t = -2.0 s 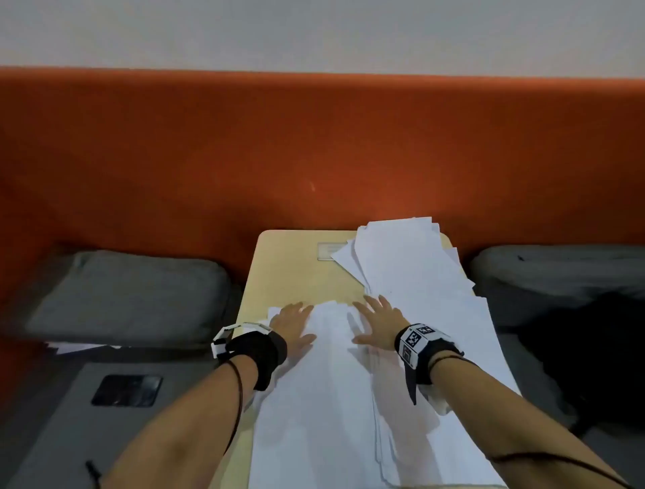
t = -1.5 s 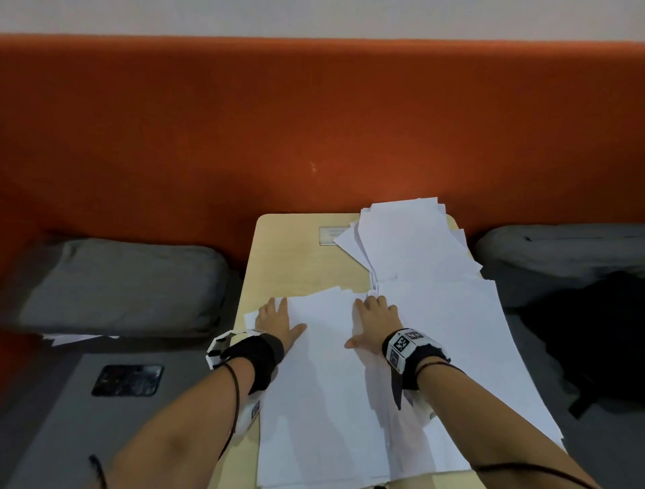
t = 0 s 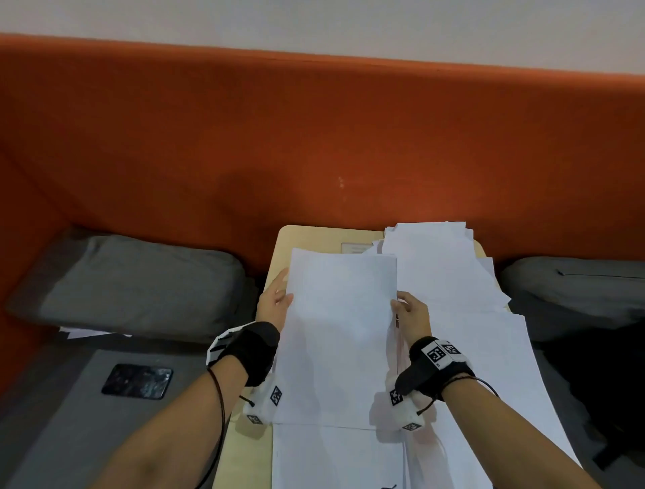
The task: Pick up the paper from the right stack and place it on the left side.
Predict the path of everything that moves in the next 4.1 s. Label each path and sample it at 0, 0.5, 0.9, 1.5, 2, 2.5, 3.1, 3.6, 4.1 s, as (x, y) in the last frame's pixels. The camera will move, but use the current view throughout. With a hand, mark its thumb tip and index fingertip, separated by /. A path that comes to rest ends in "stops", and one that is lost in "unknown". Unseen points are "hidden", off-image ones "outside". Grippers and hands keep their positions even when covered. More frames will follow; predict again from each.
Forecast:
stack of white paper sheets: (338, 338) (341, 321) (343, 313) (358, 247) (349, 267) (357, 264) (359, 370) (362, 374) (355, 375)
left hand: (289, 299)/(288, 271) (291, 250)/(295, 265) (294, 249)/(302, 240) (303, 268)/(308, 259) (304, 246)/(308, 237) (310, 263)/(313, 252) (286, 336)/(283, 319) (302, 339)/(298, 327) (294, 309)/(302, 317)
right hand: (394, 304)/(386, 296) (389, 288)/(398, 302) (388, 288)/(383, 282) (395, 276)/(392, 263) (383, 272)/(382, 264) (394, 253)/(392, 251) (397, 338)/(404, 338) (398, 344)/(404, 343) (388, 345)/(393, 342)

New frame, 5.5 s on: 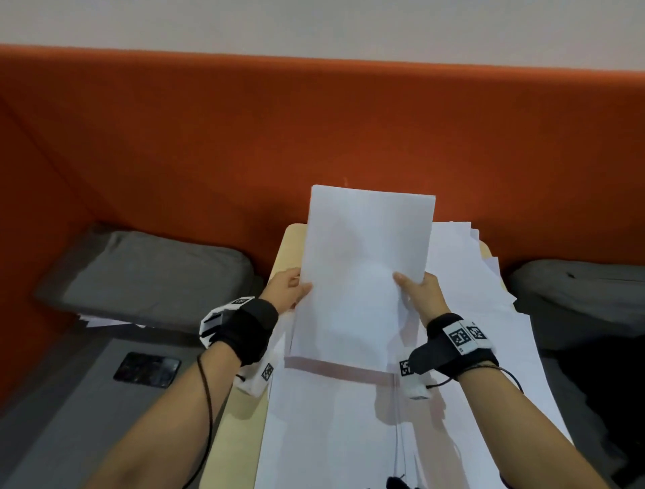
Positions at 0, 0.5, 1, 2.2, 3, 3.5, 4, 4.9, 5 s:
stack of white paper sheets: (363, 278) (359, 348) (359, 348) (361, 351) (363, 352) (363, 351) (351, 277) (349, 245) (348, 258)
left hand: (309, 285)/(310, 276) (288, 330)/(285, 320) (280, 334)/(278, 318) (297, 322)/(297, 326) (302, 328)/(295, 303) (308, 332)/(295, 308) (311, 267)/(310, 250) (300, 207)/(305, 203) (295, 213)/(301, 209)
right hand: (395, 274)/(396, 272) (394, 335)/(399, 333) (394, 336)/(399, 336) (390, 343)/(394, 336) (390, 343)/(394, 336) (390, 343)/(394, 336) (374, 296)/(386, 279) (386, 233)/(385, 226) (388, 239)/(386, 234)

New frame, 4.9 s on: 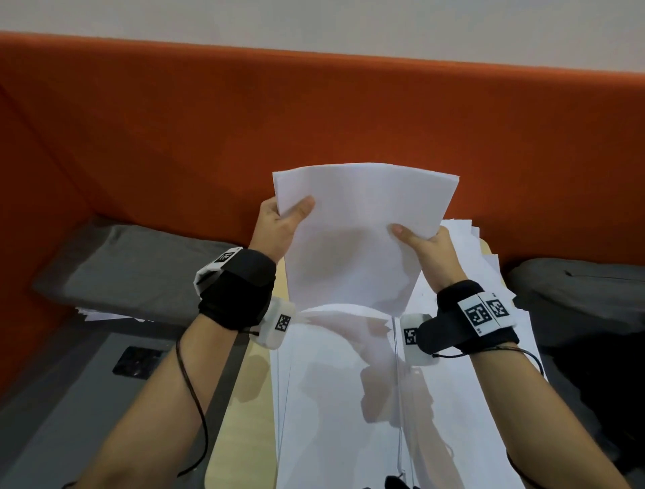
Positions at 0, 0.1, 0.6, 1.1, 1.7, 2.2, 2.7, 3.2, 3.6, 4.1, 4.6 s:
stack of white paper sheets: (357, 238) (355, 251) (358, 241) (364, 320) (364, 320) (364, 320) (364, 320) (364, 320) (373, 308) (361, 214) (352, 248)
left hand: (310, 199)/(315, 196) (304, 206)/(310, 202) (311, 270)/(312, 261) (289, 334)/(290, 321) (292, 337)/(297, 331) (298, 331)/(306, 329) (297, 328)/(303, 316) (306, 328)/(302, 331) (290, 295)/(297, 301) (309, 221)/(305, 200) (292, 211)/(291, 197)
right hand: (393, 227)/(393, 220) (396, 233)/(393, 228) (389, 268)/(385, 268) (398, 333)/(402, 333) (400, 332)/(401, 335) (399, 332)/(401, 333) (400, 334)/(401, 338) (399, 333)/(400, 336) (400, 325)/(402, 323) (394, 261)/(399, 241) (387, 243)/(386, 236)

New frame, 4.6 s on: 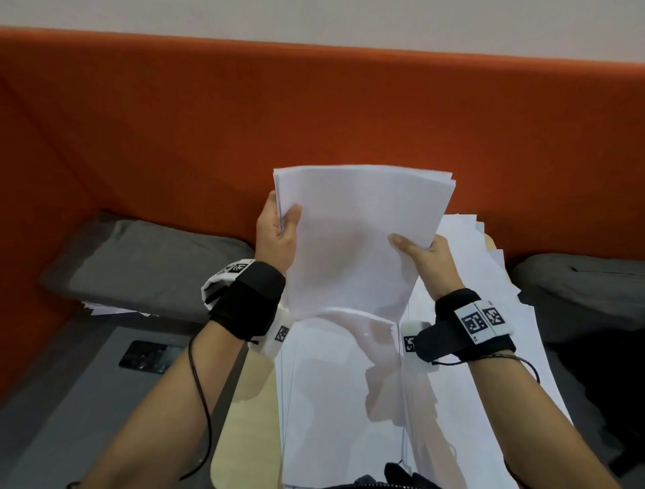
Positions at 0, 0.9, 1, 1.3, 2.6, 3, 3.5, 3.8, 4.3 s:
stack of white paper sheets: (356, 242) (339, 224) (339, 225) (365, 227) (368, 345) (379, 327) (367, 273) (366, 221) (360, 239)
left hand: (297, 204)/(295, 190) (291, 242)/(293, 230) (292, 243)/(295, 231) (306, 244)/(311, 235) (311, 325)/(311, 318) (287, 279)/(293, 276) (322, 256)/(323, 230) (313, 206)/(306, 183) (296, 192)/(298, 184)
right hand: (391, 237)/(390, 230) (386, 286)/(383, 284) (385, 290)/(391, 294) (391, 267)/(395, 256) (396, 327)/(402, 329) (408, 318)/(413, 317) (397, 279)/(408, 267) (399, 247)/(397, 239) (400, 236)/(395, 230)

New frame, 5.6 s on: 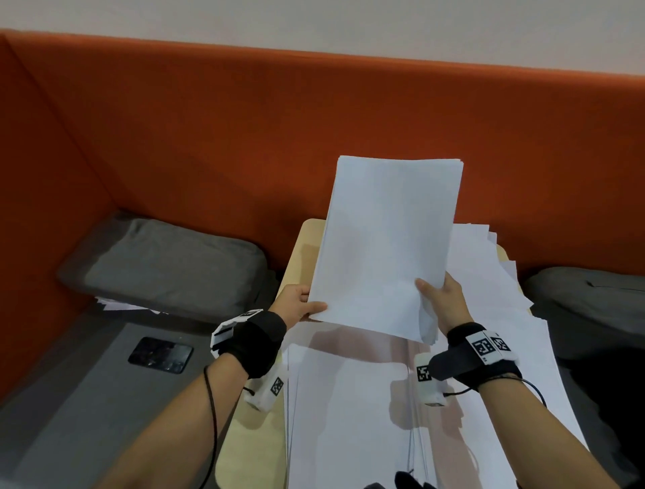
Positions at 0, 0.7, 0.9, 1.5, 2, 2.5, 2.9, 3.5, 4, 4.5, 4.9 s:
stack of white paper sheets: (387, 247) (395, 236) (383, 222) (374, 260) (372, 339) (372, 338) (394, 309) (368, 286) (363, 244) (362, 265) (364, 249)
left hand: (324, 305)/(325, 294) (326, 290)/(314, 303) (321, 259)/(321, 245) (324, 275)/(317, 257) (309, 328)/(300, 320) (308, 331)/(304, 337) (296, 286)/(301, 282) (332, 258)/(327, 239) (314, 216)/(292, 186) (308, 210)/(311, 202) (310, 282)/(314, 270)
right hand: (417, 282)/(417, 268) (424, 277)/(421, 267) (418, 270)/(414, 260) (402, 281)/(400, 279) (408, 334)/(409, 335) (408, 334)/(411, 338) (426, 320)/(426, 321) (398, 294)/(400, 289) (405, 251)/(399, 241) (404, 245)/(400, 240) (397, 288)/(394, 283)

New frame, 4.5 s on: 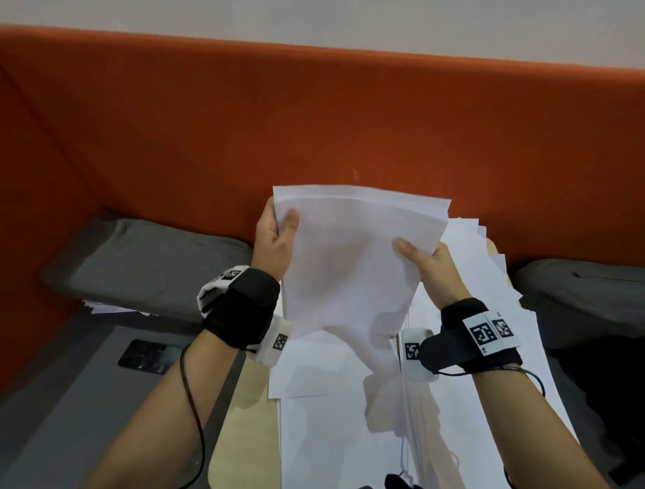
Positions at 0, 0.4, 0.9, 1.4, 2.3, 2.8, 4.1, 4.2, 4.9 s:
stack of white paper sheets: (352, 262) (354, 245) (346, 245) (364, 243) (366, 359) (366, 359) (355, 263) stops
left hand: (296, 208)/(298, 199) (301, 280)/(304, 268) (294, 269)/(291, 255) (305, 260)/(305, 245) (286, 323)/(276, 313) (292, 301)/(296, 289) (308, 229)/(290, 213) (313, 230)/(296, 215) (306, 218)/(301, 205)
right hand: (393, 241)/(390, 236) (388, 283)/(385, 279) (387, 282)/(387, 281) (406, 262)/(399, 248) (396, 332)/(403, 333) (396, 331)/(402, 332) (395, 245)/(394, 236) (395, 245)/(395, 240) (394, 241)/(395, 233)

